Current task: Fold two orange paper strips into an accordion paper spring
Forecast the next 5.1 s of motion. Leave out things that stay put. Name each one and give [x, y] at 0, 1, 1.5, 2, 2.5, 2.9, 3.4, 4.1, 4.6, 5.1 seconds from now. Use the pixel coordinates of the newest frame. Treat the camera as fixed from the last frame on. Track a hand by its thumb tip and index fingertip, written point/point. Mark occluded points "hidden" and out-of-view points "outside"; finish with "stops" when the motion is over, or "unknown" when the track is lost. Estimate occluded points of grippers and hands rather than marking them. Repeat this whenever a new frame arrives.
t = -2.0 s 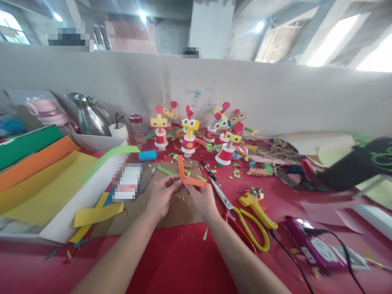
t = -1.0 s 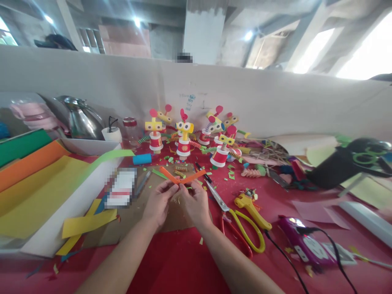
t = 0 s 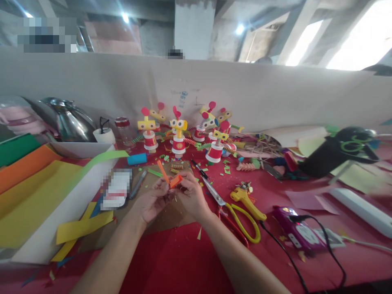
left hand: [171, 186]/[169, 180] [173, 187]/[160, 187] [173, 188]/[163, 186] [172, 184]/[165, 180] [173, 184]/[169, 177] [169, 183]/[165, 179] [169, 184]/[170, 182] [173, 182]/[170, 180] [172, 182]/[166, 180] [174, 183]/[171, 179]
right hand: [172, 189]/[170, 188] [172, 190]/[168, 187] [173, 190]/[166, 189] [172, 186]/[169, 188] [173, 184]/[171, 187] [173, 185]/[171, 182] [174, 188]/[169, 185] [173, 186]/[170, 181] [173, 185]/[170, 181] [177, 182]/[174, 181]

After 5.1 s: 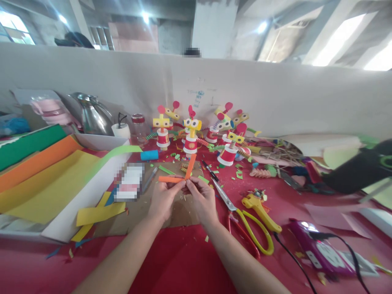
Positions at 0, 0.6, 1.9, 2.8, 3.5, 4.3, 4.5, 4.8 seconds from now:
left hand: [186, 181]/[183, 178] [187, 182]/[186, 178] [186, 183]/[181, 180] [183, 179]/[179, 178] [184, 179]/[184, 179] [182, 184]/[183, 184] [183, 184]/[181, 185] [183, 186]/[179, 185]
right hand: [189, 181]/[185, 180] [189, 180]/[187, 180] [188, 181]/[188, 180] [185, 183]/[181, 179] [187, 182]/[184, 177] [182, 188]/[181, 188] [181, 188]/[181, 187] [183, 188]/[180, 185]

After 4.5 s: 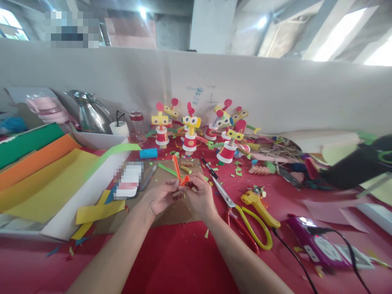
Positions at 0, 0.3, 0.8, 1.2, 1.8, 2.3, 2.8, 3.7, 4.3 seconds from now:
left hand: [183, 181]/[181, 183] [183, 183]/[178, 183] [183, 178]/[181, 179] [184, 178]/[182, 178] [184, 178]/[181, 175] [186, 179]/[185, 175] [186, 180]/[186, 178] [182, 177]/[181, 180] [183, 178]/[181, 182]
right hand: [181, 185]/[180, 185] [182, 185]/[180, 182] [186, 180]/[181, 181] [188, 178]/[184, 175] [187, 179]/[184, 178] [188, 178]/[184, 178] [186, 180]/[184, 179] [184, 182]/[179, 181] [183, 183]/[179, 180]

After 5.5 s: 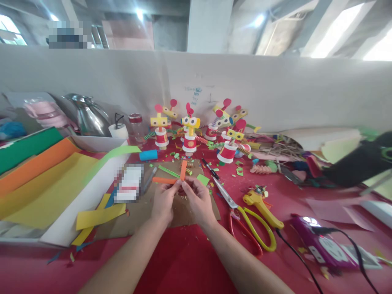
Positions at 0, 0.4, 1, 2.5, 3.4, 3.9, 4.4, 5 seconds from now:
right hand: [183, 183]/[182, 180] [191, 178]/[189, 177] [187, 181]/[184, 178] [185, 183]/[181, 188] [186, 188]/[178, 186] [181, 185]/[180, 178] [187, 181]/[183, 180] [187, 180]/[185, 179]

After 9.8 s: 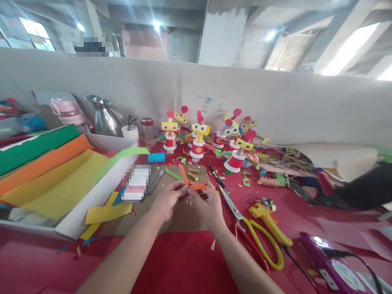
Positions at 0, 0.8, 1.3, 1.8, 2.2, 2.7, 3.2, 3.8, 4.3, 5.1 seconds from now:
right hand: [190, 190]/[188, 185] [188, 192]/[188, 189] [194, 191]/[188, 188] [194, 190]/[190, 188] [195, 190]/[191, 187] [191, 190]/[188, 185] [196, 184]/[190, 185] [197, 184]/[192, 185] [196, 184]/[191, 184] [194, 185]/[191, 186]

